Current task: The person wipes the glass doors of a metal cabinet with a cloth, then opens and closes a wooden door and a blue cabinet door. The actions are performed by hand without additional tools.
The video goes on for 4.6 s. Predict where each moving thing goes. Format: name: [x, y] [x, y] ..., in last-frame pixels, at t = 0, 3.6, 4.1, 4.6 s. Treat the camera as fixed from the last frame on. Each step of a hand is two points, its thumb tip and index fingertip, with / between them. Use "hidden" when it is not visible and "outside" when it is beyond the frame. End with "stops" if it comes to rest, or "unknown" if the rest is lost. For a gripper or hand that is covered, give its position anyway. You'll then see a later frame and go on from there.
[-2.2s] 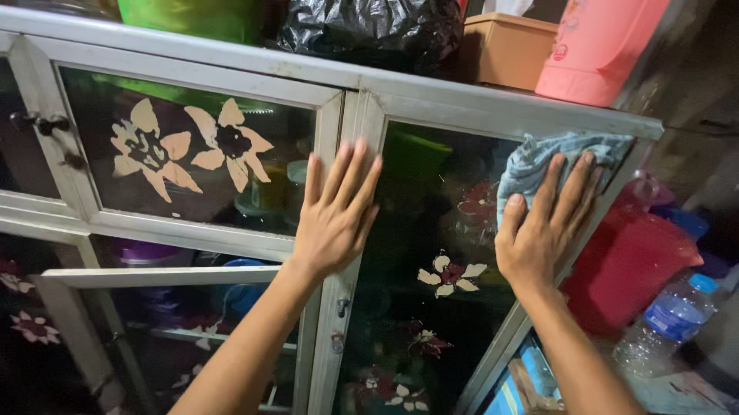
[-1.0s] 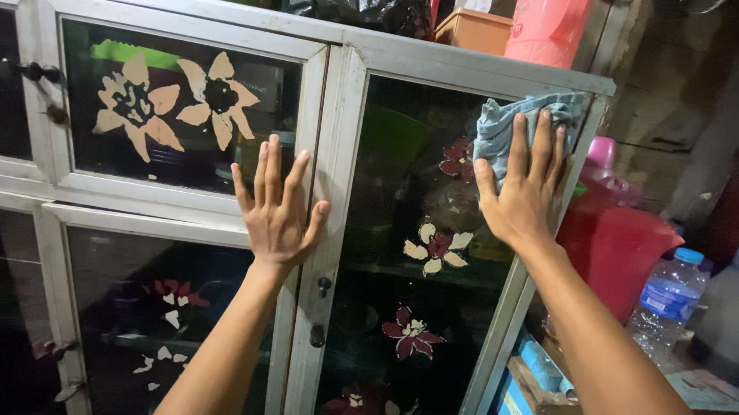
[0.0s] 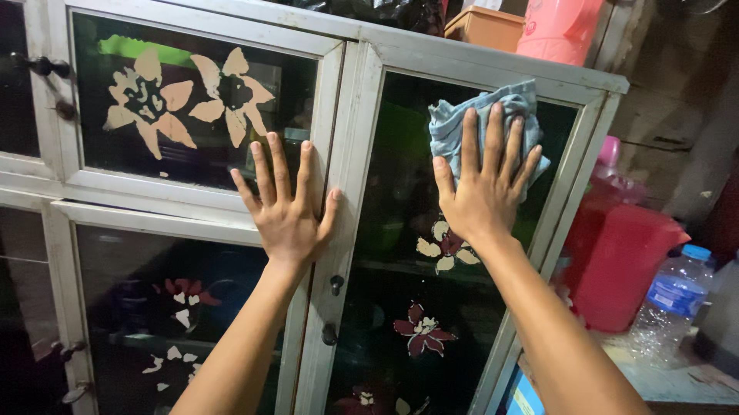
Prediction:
light blue cloth: [485, 129] hidden [416, 140] [448, 139]
medium glass cabinet door with chipped red and white flowers: [179, 334] [245, 320] [192, 326] [192, 326]
left hand: [336, 186]/[306, 142] [116, 375]/[144, 363] [318, 232]/[307, 195] [378, 173]/[363, 123]

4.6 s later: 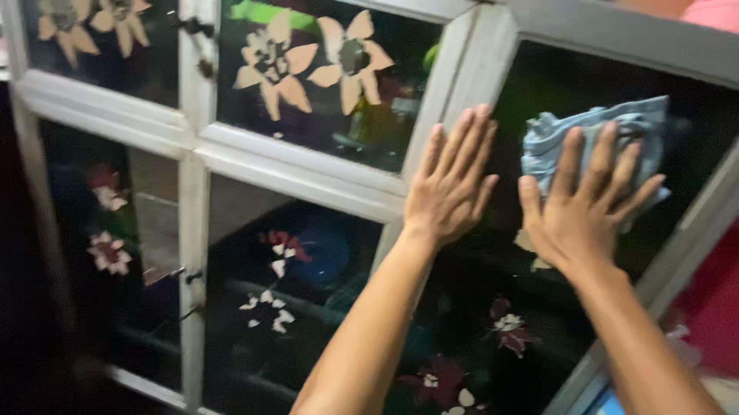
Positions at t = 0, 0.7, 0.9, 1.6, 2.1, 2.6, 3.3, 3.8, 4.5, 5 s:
light blue cloth: [591, 148] [548, 105] [543, 99] [673, 121] [595, 110] [614, 140] [537, 156] [620, 213] [522, 247] [593, 291]
left hand: [493, 177]/[487, 120] [473, 184]/[469, 125] [471, 187]/[469, 127] [464, 188]/[467, 127] [467, 192]/[471, 132] [461, 193]/[468, 133] [456, 187]/[459, 136] [460, 184]/[462, 136] [476, 209]/[485, 160] [485, 220]/[484, 164]
right hand: [524, 185]/[575, 128] [491, 141]/[516, 93] [490, 144]/[511, 94] [619, 153]/[665, 103] [535, 133]/[575, 83] [558, 175]/[588, 122] [484, 181]/[511, 140] [561, 242]/[612, 204] [471, 280]/[475, 241] [547, 316]/[580, 285]

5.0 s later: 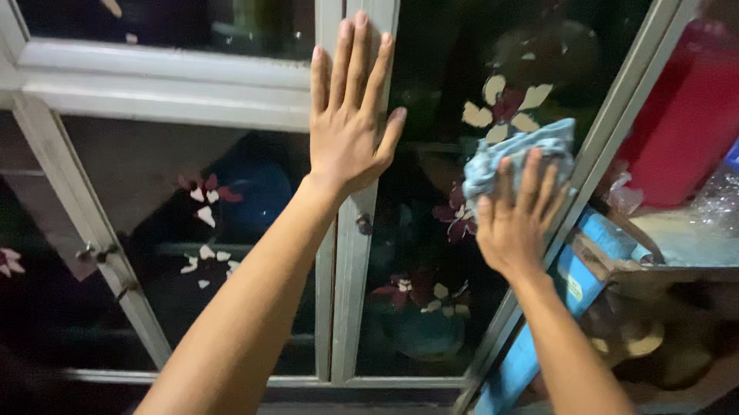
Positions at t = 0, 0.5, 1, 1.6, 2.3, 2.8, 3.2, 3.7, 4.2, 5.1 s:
light blue cloth: [520, 164] [485, 163] [417, 164] [480, 206] [448, 199] [357, 228] [445, 255] [457, 276] [362, 279] [457, 306]
left hand: [400, 112]/[384, 37] [463, 227]/[461, 168] [470, 241]/[419, 181] [522, 288]/[499, 218] [458, 283]/[423, 224] [384, 297]/[336, 256] [457, 333]/[426, 277] [447, 342]/[428, 286] [389, 337]/[346, 301] [461, 366]/[429, 317]
right hand: [480, 199]/[507, 160] [430, 211]/[451, 160] [402, 218]/[388, 175] [460, 249]/[472, 208] [423, 247]/[427, 209] [351, 275]/[336, 243] [426, 297]/[433, 264] [422, 298]/[438, 274] [360, 322]/[346, 294] [436, 338]/[441, 311]

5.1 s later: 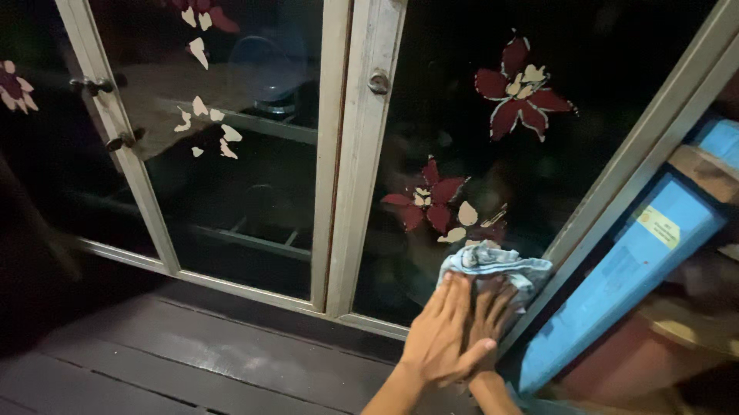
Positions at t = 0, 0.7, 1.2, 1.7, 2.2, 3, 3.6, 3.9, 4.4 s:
light blue cloth: [494, 271] [375, 269] [456, 284] [468, 300] [366, 289] [466, 326] [382, 287] [441, 282] [496, 274]
left hand: [491, 339]/[458, 277] [420, 311]/[366, 292] [494, 353]/[441, 307] [454, 355]/[433, 307] [371, 331]/[344, 303] [495, 383]/[452, 342] [405, 334]/[368, 306] [457, 344]/[426, 298] [485, 339]/[463, 282]
right hand: [460, 308]/[472, 276] [385, 311]/[363, 286] [460, 329]/[452, 305] [444, 349]/[444, 308] [371, 341]/[354, 304] [465, 376]/[458, 341] [382, 334]/[371, 302] [432, 331]/[430, 295] [452, 321]/[466, 285]

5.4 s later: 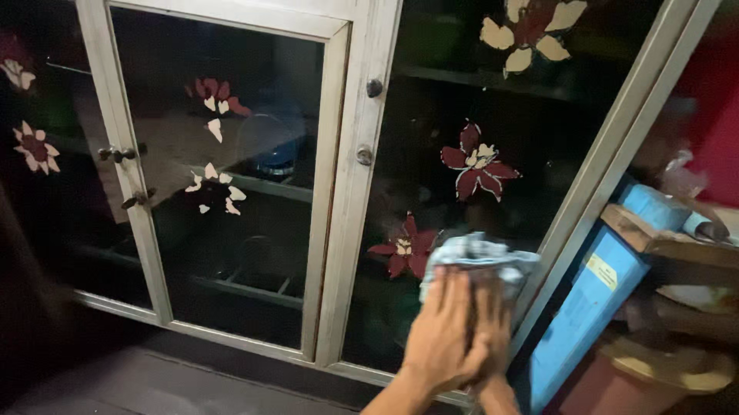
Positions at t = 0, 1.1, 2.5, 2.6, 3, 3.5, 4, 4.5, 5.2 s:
light blue cloth: [480, 263] [431, 204] [460, 150] [495, 146] [542, 115] [458, 90] [604, 118] [473, 72] [609, 71]
left hand: [489, 336]/[457, 275] [442, 276]/[404, 218] [459, 221]/[426, 162] [493, 220]/[459, 158] [526, 186]/[497, 126] [459, 154]/[422, 95] [611, 192]/[558, 132] [473, 121]/[439, 66] [671, 132]/[580, 59]
right hand: [450, 317]/[464, 279] [407, 263]/[413, 217] [437, 221]/[439, 170] [464, 223]/[473, 168] [491, 204]/[524, 135] [433, 178]/[433, 115] [557, 207]/[579, 146] [428, 165]/[447, 108] [562, 176]/[572, 116]

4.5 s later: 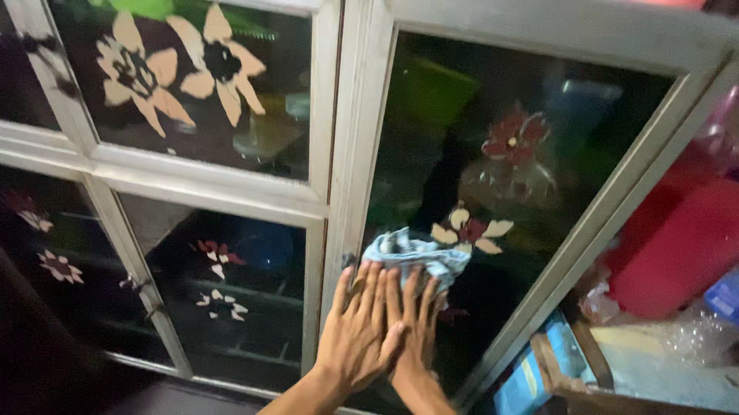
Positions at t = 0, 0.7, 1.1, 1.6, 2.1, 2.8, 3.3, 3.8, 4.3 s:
light blue cloth: [413, 256] [507, 265] [487, 250] [424, 228] [587, 225] [456, 136] [658, 104] [700, 135] outside
left hand: [401, 325]/[384, 271] [515, 360]/[478, 280] [478, 338]/[447, 263] [432, 324]/[391, 241] [594, 329]/[535, 240] [454, 243]/[408, 133] [686, 251]/[602, 130] [669, 274]/[652, 191] outside
right hand: [381, 312]/[396, 270] [475, 324]/[486, 282] [443, 310]/[460, 270] [404, 294]/[408, 246] [545, 294]/[561, 244] [427, 228]/[431, 156] [634, 211]/[630, 118] [693, 208]/[721, 128] outside

